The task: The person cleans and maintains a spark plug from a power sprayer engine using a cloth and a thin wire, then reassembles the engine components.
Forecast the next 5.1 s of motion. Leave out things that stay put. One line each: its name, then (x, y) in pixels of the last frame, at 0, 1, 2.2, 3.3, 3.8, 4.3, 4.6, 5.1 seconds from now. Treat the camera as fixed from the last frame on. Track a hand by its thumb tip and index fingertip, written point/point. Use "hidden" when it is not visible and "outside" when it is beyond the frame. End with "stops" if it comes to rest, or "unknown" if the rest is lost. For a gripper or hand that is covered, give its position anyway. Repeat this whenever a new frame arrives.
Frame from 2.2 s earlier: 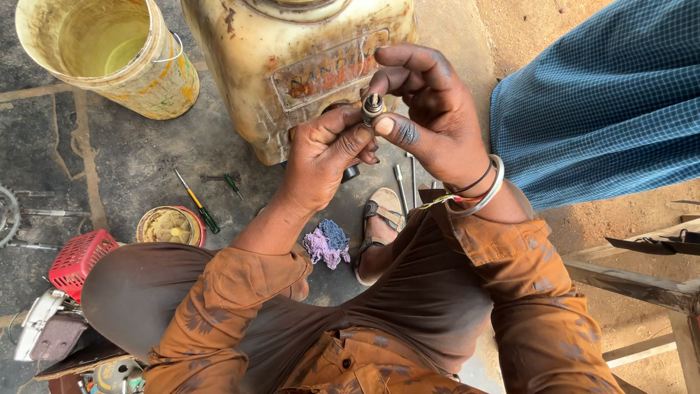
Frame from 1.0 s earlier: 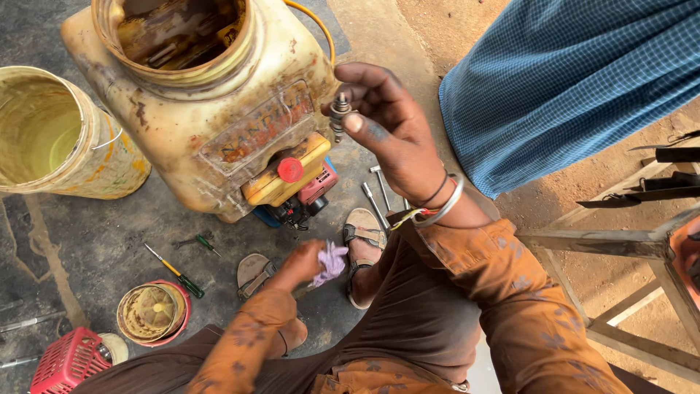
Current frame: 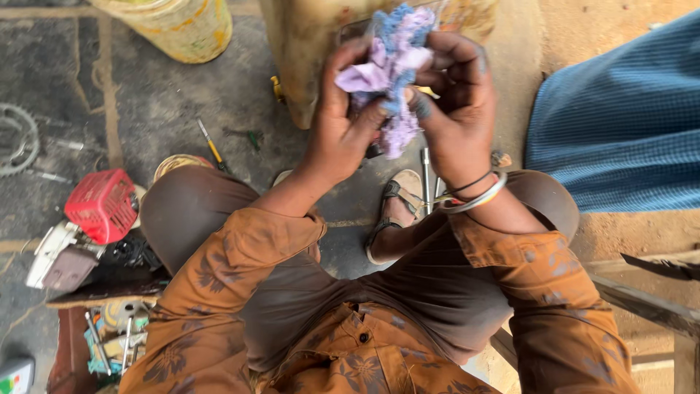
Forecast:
metal spark plug: (406, 95) (403, 121) (375, 231) hidden hidden hidden hidden hidden
blue and purple cloth: (392, 74) (392, 144) (351, 246) (213, 208) (298, 158) (221, 144) (284, 182) (327, 150)
small green-handled wire pick: (254, 141) (254, 141) (254, 141) (254, 141) (288, 151) (216, 117) (345, 77) hidden
left hand: (387, 103)/(364, 50) (372, 136)/(364, 93) (382, 236)/(380, 196) (204, 208)/(188, 194) (307, 166)/(296, 156) (233, 145)/(223, 127) (281, 157)/(300, 116) (286, 52)/outside
right hand: (406, 95)/(437, 41) (430, 136)/(390, 100) (436, 248)/(465, 200) (601, 255)/(605, 251) (617, 176)/(624, 167) (530, 161)/(534, 149) (390, 97)/(386, 63) (567, 15)/(558, 2)

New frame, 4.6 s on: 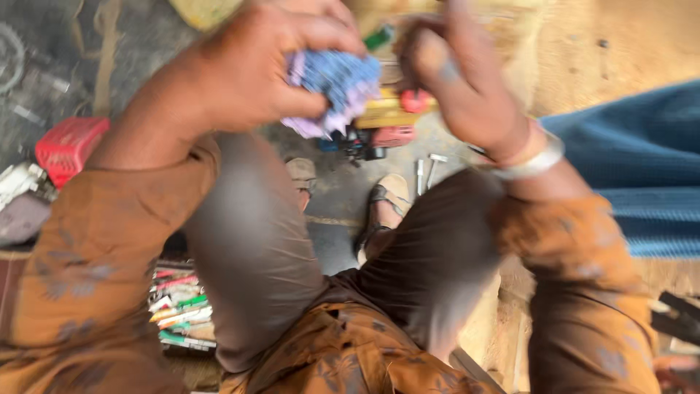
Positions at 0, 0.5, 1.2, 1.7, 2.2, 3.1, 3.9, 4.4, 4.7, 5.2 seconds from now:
metal spark plug: hidden hidden (433, 49) (424, 71) (424, 66) hidden (438, 86) (439, 103) (494, 129) (497, 175)
blue and purple cloth: (331, 90) (370, 77) (426, 58) (419, 74) (419, 69) (427, 71) (426, 86) (435, 87) (479, 129) (493, 167)
left hand: (313, 97)/(341, 54) outside (409, 80)/outside (406, 103)/(413, 39) (409, 94)/(413, 30) (410, 102)/(417, 17) (417, 117)/(417, 52) (408, 88)/(432, 13) (459, 116)/(480, 82) (489, 166)/(488, 154)
right hand: (423, 50)/(422, 21) outside (484, 89)/(490, 61) (455, 85)/(466, 63) (455, 87)/(463, 56) (455, 103)/(469, 81) (422, 118)/(442, 55) (420, 116)/(436, 69) (479, 146)/(493, 107) (481, 189)/(496, 156)

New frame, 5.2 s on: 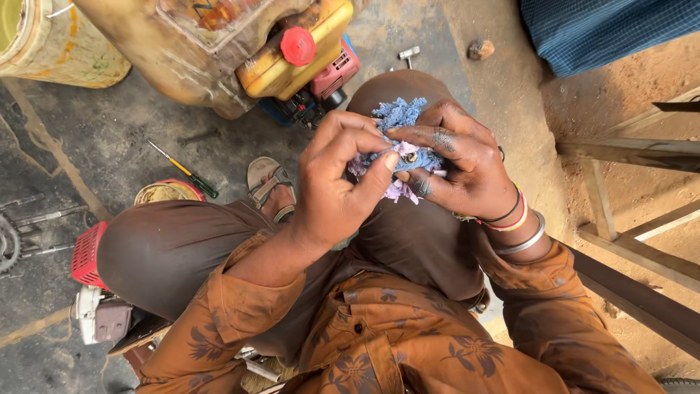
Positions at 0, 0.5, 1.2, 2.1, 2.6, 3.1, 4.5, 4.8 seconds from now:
metal spark plug: (409, 158) (421, 166) (406, 166) (405, 167) (410, 166) stops
blue and purple cloth: (400, 151) (411, 154) (406, 159) (412, 156) stops
left hand: (392, 157)/(382, 146) (407, 190)/(417, 140) (398, 185)/(401, 147) (390, 180)/(414, 146) (398, 182)/(423, 146) (404, 181)/(420, 152) stops
right hand: (403, 177)/(399, 133) (420, 180)/(437, 142) (426, 185)/(433, 130) (439, 183)/(430, 167) (434, 183)/(433, 168) stops

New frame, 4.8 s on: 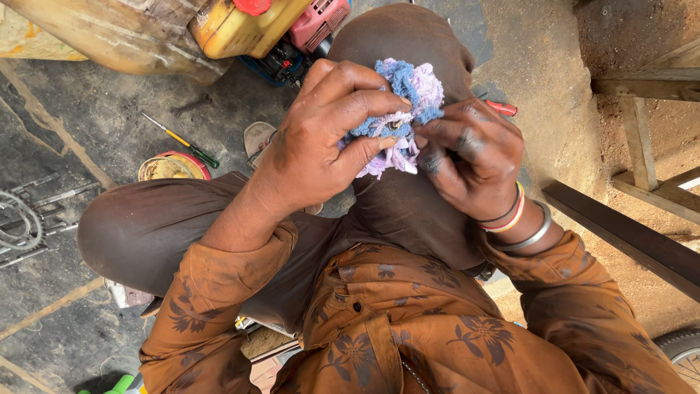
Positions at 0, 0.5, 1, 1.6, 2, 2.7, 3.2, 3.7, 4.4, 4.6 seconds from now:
metal spark plug: (395, 126) (399, 131) (398, 134) (400, 137) (402, 138) (405, 137) (407, 139) (409, 146) hidden hidden
blue and purple cloth: (399, 115) (402, 117) (401, 121) (404, 124) (405, 125) (404, 123) (403, 123) (407, 121) (413, 123) (415, 125)
left hand: (389, 146)/(401, 107) (389, 151)/(399, 113) (389, 153)/(401, 119) (395, 154)/(406, 120) (390, 156)/(404, 120) (408, 158)/(400, 121) (406, 163)/(402, 85) (393, 154)/(410, 116) (400, 158)/(420, 122) (401, 160)/(420, 124)
right hand: (424, 137)/(424, 126) (430, 141)/(427, 128) (433, 144)/(427, 134) (431, 137)/(437, 134) (429, 144)/(430, 135) (432, 139)/(435, 132) (423, 130)/(425, 122) (437, 147)/(435, 140) (441, 149)/(437, 144) (438, 148)/(438, 146)

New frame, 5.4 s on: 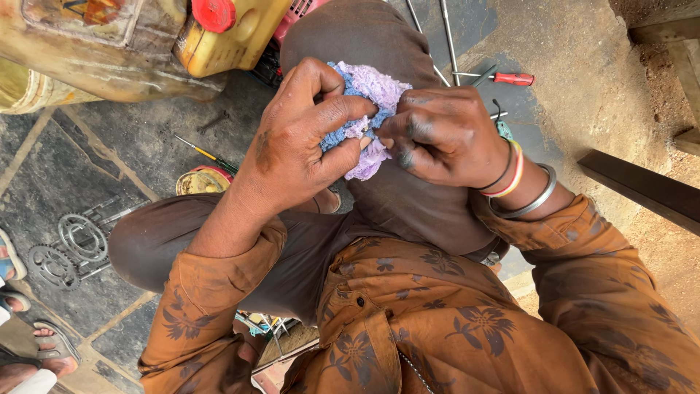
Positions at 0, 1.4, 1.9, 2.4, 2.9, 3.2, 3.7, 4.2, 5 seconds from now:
left hand: (358, 141)/(364, 109) (354, 142)/(359, 107) (370, 153)/(343, 105) (357, 165)/(360, 118) (359, 155)/(371, 117) (357, 157)/(373, 116) (354, 156)/(372, 117) (356, 157)/(360, 122) (358, 163)/(342, 127)
right hand: (397, 136)/(392, 130) (394, 141)/(386, 133) (383, 139)/(393, 121) (382, 145)/(385, 134) (400, 151)/(394, 144) (404, 144)/(393, 135) (402, 149)/(391, 140) (394, 147)/(383, 139) (384, 155)/(376, 144)

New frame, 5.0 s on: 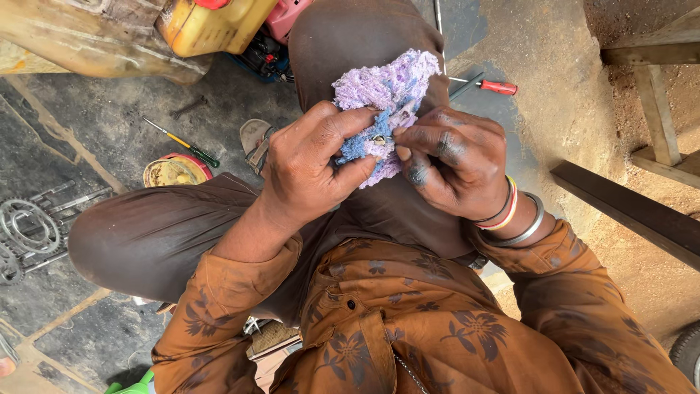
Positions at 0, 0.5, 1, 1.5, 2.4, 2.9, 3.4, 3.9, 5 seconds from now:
blue and purple cloth: (383, 109) (385, 112) (388, 115) (386, 109) (379, 133) (374, 128) (375, 124) (379, 125) (384, 129)
left hand: (375, 154)/(368, 114) (376, 154)/(373, 114) (377, 150)/(386, 110) (386, 156)/(364, 118) (380, 164)/(363, 123) (382, 157)/(358, 133) (384, 147)/(359, 134) (384, 150)/(363, 135) (388, 150)/(370, 129)
right hand: (406, 148)/(402, 136) (414, 153)/(404, 139) (414, 147)/(408, 131) (413, 157)/(407, 141) (410, 161)/(403, 151) (407, 158)/(401, 148) (406, 143)/(404, 131) stops

